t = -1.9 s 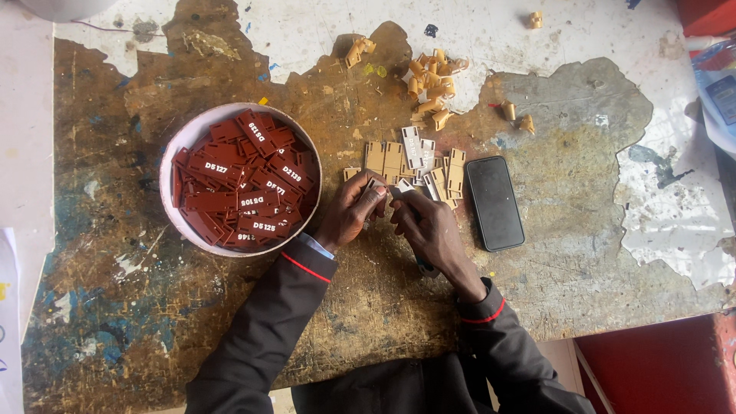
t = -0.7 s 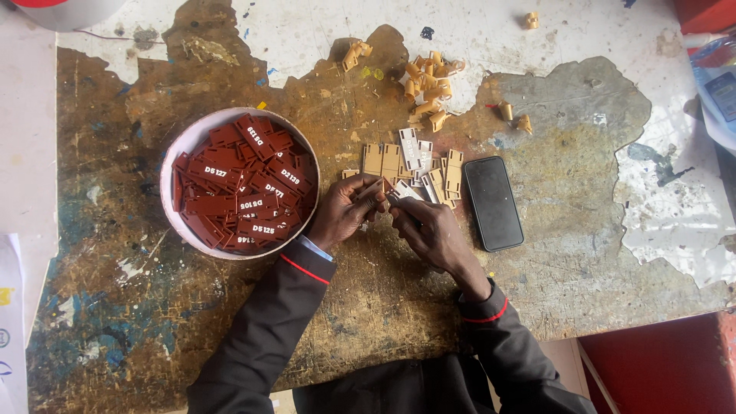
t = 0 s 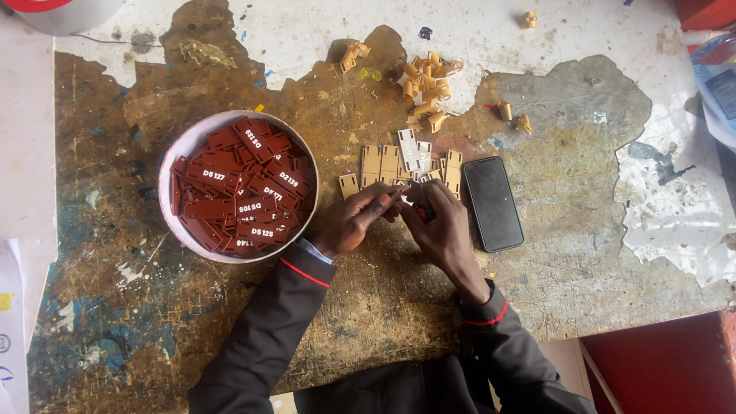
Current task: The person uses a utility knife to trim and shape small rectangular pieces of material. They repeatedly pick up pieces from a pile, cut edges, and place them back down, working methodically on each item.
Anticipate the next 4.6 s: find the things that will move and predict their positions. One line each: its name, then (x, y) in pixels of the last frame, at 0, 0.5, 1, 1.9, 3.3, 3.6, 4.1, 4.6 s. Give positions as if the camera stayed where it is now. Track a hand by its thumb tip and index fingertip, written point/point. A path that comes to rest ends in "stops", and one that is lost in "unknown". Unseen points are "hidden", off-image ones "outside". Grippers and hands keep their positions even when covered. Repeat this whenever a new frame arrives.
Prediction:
dark red tag with white lettering: (391, 199) (390, 212) (388, 203) (381, 194) (366, 177) (367, 179) (369, 184) (375, 186)
teal utility knife: (425, 210) (423, 214) (421, 218) hidden (436, 230) (430, 230) (417, 212) (410, 238)
curled scrap of tan backing paper: hidden (402, 196) (396, 197) (399, 203) hidden (479, 110) stops
left hand: (385, 195)/(404, 195) (393, 204)/(411, 199) (383, 195)/(402, 191) (376, 182)/(395, 184) (355, 167)/(369, 150) (357, 169)/(371, 156) (362, 172)/(377, 162) (372, 185)/(382, 165)
right hand: (399, 204)/(409, 198) (401, 202)/(404, 200) (400, 205)/(401, 204) (405, 205)/(404, 207) (458, 179)/(498, 140) (446, 184)/(486, 147) (392, 208)/(395, 176) (387, 205)/(379, 214)

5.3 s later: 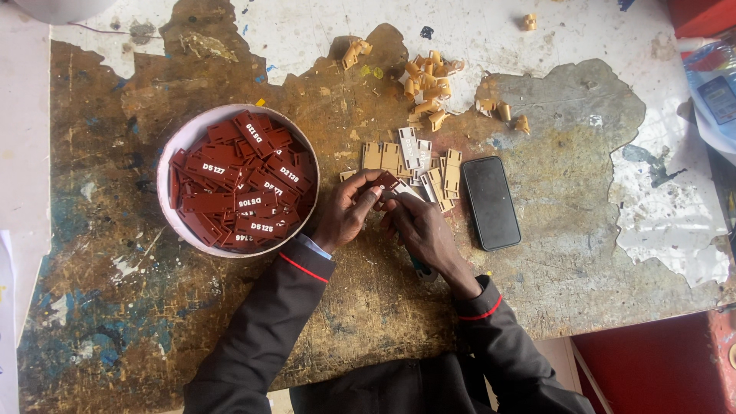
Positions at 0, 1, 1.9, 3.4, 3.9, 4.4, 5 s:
dark red tag with white lettering: (378, 185) (368, 178) (363, 178) (358, 179) (359, 175) (366, 170) (374, 185)
teal utility knife: (412, 236) (412, 238) (414, 238) (416, 238) (426, 228) (415, 210) (410, 234)
left hand: (378, 189)/(389, 175) (377, 189)/(372, 154) (380, 191)/(371, 156) (370, 179)/(366, 162) (364, 196)/(362, 165) (368, 181)/(369, 158) (377, 192)/(384, 176)
right hand: (391, 200)/(386, 217) (397, 201)/(386, 209) (393, 202)/(386, 210) (396, 201)/(388, 206) (439, 204)/(426, 192) (391, 201)/(396, 187) (396, 201)/(388, 209)

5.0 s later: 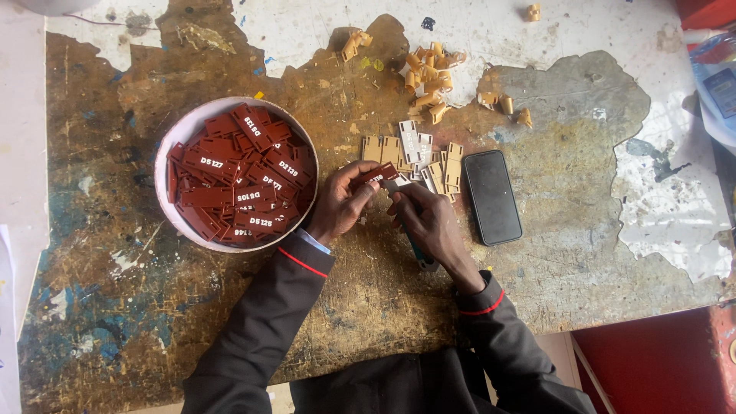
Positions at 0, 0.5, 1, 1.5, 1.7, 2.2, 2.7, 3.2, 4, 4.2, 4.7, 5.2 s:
dark red tag with white lettering: (374, 178) (374, 178) (373, 183) (370, 175) (368, 172) (369, 167) (367, 167) (368, 168) (370, 156) (367, 153) (363, 150) (360, 149)
teal utility knife: (411, 228) (410, 228) (425, 220) (414, 194) (418, 190) (409, 201) (407, 202) (405, 203) (413, 202) (417, 201) stops
left hand: (377, 185)/(384, 169) (381, 183)/(386, 165) (378, 187)/(384, 176) (370, 170)/(368, 157) (372, 171)/(356, 138) (355, 166)/(351, 135) (366, 173)/(354, 133) (366, 175)/(358, 134) (374, 180)/(350, 127) (374, 179)/(347, 124) (377, 185)/(342, 121) (364, 185)/(339, 123)
right hand: (396, 194)/(388, 203) (395, 195)/(388, 204) (414, 186)/(405, 192) (402, 192)/(403, 175) (407, 191)/(401, 183) (397, 203)/(391, 199) (394, 206)/(387, 199) (398, 208)/(387, 194) (402, 212)/(388, 198) (408, 211)/(394, 197) (406, 212)/(391, 200) (412, 211)/(400, 199)

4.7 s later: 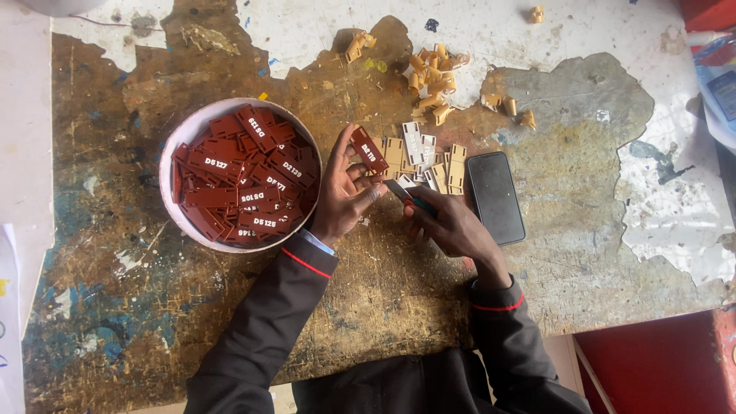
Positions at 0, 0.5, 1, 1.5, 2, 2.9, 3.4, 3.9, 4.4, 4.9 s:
dark red tag with white lettering: (368, 152) (365, 151) (371, 158) (371, 166) stops
left hand: (382, 187)/(347, 123) (368, 187)/(344, 125) (374, 183)/(355, 129) (376, 180)/(364, 136) (375, 180)/(367, 140) (372, 186)/(362, 132) (372, 184)/(367, 137) stops

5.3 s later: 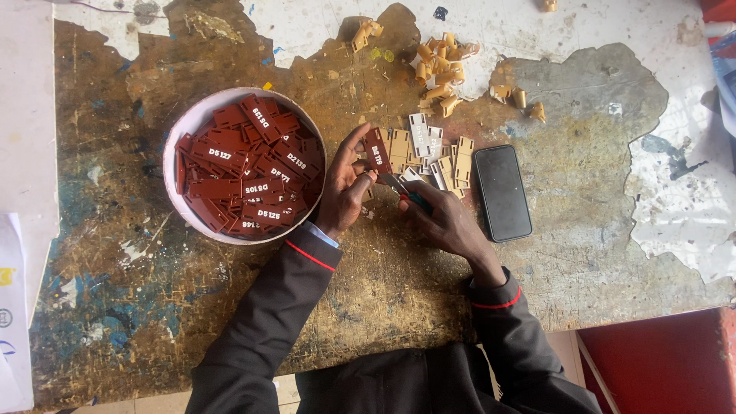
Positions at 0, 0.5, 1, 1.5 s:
dark red tag with white lettering: (377, 153) (374, 150) (385, 160) (387, 168)
teal utility knife: (415, 199) (422, 202) (432, 194) (424, 199)
left hand: (371, 176)/(366, 124) (383, 172)/(359, 120) (384, 186)/(373, 125) (379, 191)/(386, 129)

